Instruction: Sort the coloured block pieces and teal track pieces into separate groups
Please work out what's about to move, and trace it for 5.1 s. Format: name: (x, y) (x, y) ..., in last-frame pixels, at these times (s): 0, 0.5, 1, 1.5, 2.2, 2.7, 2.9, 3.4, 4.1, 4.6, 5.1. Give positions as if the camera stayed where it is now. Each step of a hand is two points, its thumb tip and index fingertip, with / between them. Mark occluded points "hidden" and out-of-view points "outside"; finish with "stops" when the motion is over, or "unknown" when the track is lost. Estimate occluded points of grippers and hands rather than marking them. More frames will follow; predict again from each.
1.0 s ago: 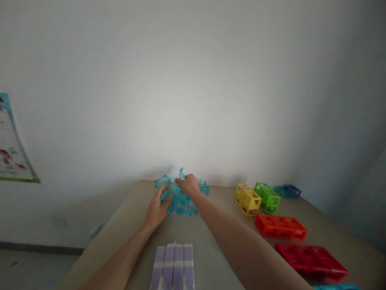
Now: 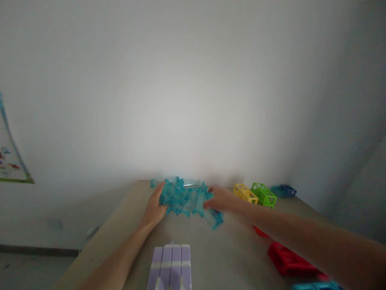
purple and white snake puzzle: (171, 267) (171, 267) (171, 267) (171, 267) (171, 267) (171, 267) (171, 267) (166, 272) (185, 218) (182, 225) (180, 222)
curved teal track piece: (210, 213) (172, 180) (180, 180) (184, 181) hidden hidden hidden hidden hidden hidden hidden
left hand: (164, 204)/(165, 182) (169, 195)/(168, 185) (167, 196)/(167, 185) (168, 198)/(165, 183) (167, 199)/(164, 185) (163, 200)/(165, 188) (162, 200)/(164, 187) (158, 197)/(158, 185) (181, 208)/(182, 207) (186, 210)/(198, 225) (177, 203)/(195, 213)
right hand: (205, 207)/(207, 200) (168, 178)/(170, 181) (184, 174)/(187, 173) (186, 203)/(184, 202) (209, 206)/(207, 197) (192, 201)/(201, 196) (188, 199)/(197, 193) outside/(161, 266) (205, 208)/(187, 214) (196, 213)/(194, 210) (196, 216)/(194, 209)

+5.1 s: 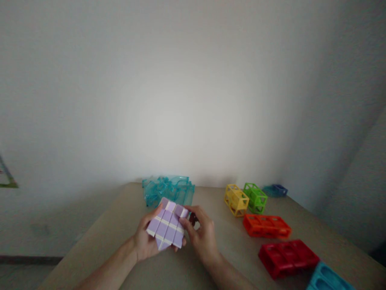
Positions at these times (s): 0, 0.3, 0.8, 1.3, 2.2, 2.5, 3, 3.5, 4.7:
purple and white snake puzzle: (168, 224) (170, 224) (177, 217) (182, 219) (185, 209) (186, 209) (187, 207) (187, 201) (173, 199)
left hand: (164, 205)/(183, 214) (166, 209)/(184, 217) (175, 209)/(177, 206) (175, 212)/(180, 210) (169, 214)/(177, 205) (170, 215)/(179, 207) (171, 217)/(180, 207) (176, 222)/(183, 213) (170, 206)/(172, 205)
right hand: (184, 218)/(182, 211) (185, 216)/(184, 213) (183, 217)/(189, 202) (188, 211)/(193, 203) (182, 223)/(178, 226) (182, 218)/(178, 226) (183, 218)/(178, 222) (186, 215)/(183, 215) (184, 221)/(179, 214)

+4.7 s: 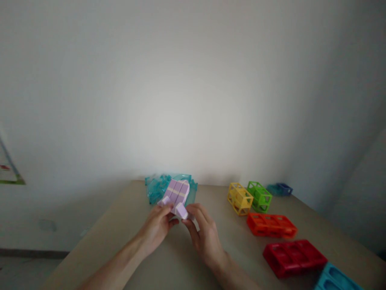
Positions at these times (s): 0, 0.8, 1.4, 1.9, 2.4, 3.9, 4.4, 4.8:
purple and white snake puzzle: (176, 197) (172, 199) (176, 199) (177, 208) (182, 222) (178, 224) (171, 222) (175, 221)
left hand: (173, 203)/(175, 203) (172, 201)/(170, 200) (179, 208)/(175, 198) (177, 212)/(171, 198) (179, 221)/(175, 205) (180, 217)/(177, 218) (168, 218)/(174, 219) (175, 209)/(179, 213)
right hand: (187, 219)/(182, 212) (185, 218)/(185, 212) (185, 219)/(183, 214) (180, 222)/(180, 230) (184, 220)/(172, 236) (181, 220)/(181, 235) (183, 241)/(172, 255) (186, 227)/(177, 245)

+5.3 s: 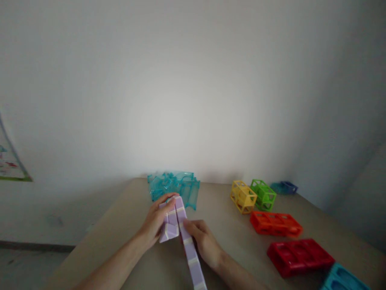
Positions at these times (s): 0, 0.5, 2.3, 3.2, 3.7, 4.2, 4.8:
purple and white snake puzzle: (180, 224) (184, 228) (194, 216) (193, 212) (191, 211) (189, 210) (189, 213)
right hand: (184, 219)/(184, 242) (185, 225)/(196, 242) (192, 217)/(189, 227) (197, 204)/(194, 208) (193, 206)/(192, 211) (197, 207)/(192, 216) (195, 205)/(190, 214)

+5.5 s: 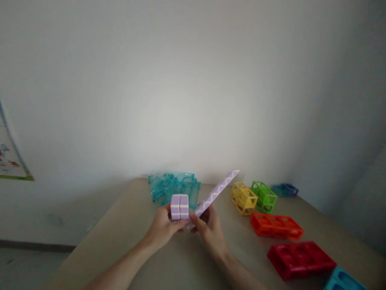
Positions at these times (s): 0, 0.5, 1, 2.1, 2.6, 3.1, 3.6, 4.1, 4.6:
purple and white snake puzzle: (194, 211) (194, 219) (200, 212) (202, 207) (207, 208) (210, 204) (203, 211) (219, 206) (225, 204)
left hand: (191, 220)/(188, 216) (190, 222)/(189, 218) (196, 229)/(193, 232) (189, 211)/(192, 222) unknown
right hand: (191, 212)/(195, 209) (195, 207)/(198, 211) (197, 211)/(200, 211) (194, 209)/(197, 208) (201, 206)/(204, 205) (208, 204)/(208, 201) (198, 208)/(196, 212) (198, 213)/(202, 209) (197, 212)/(202, 208)

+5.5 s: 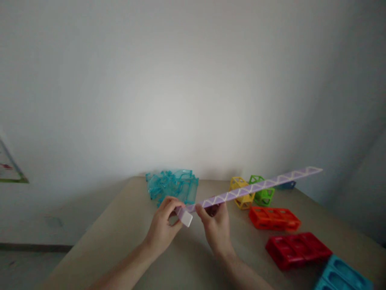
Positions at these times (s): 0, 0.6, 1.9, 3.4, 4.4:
purple and white snake puzzle: (235, 194) (247, 202) (219, 199) (189, 171) (190, 173)
left hand: (183, 216)/(185, 210) (182, 209)/(186, 202) (185, 221)/(191, 213) (187, 222)/(194, 227) (190, 223)/(197, 229)
right hand: (198, 203)/(208, 204) (192, 208)/(201, 203) (204, 204)/(209, 196) (201, 169)/(199, 171) (286, 241)/(276, 221)

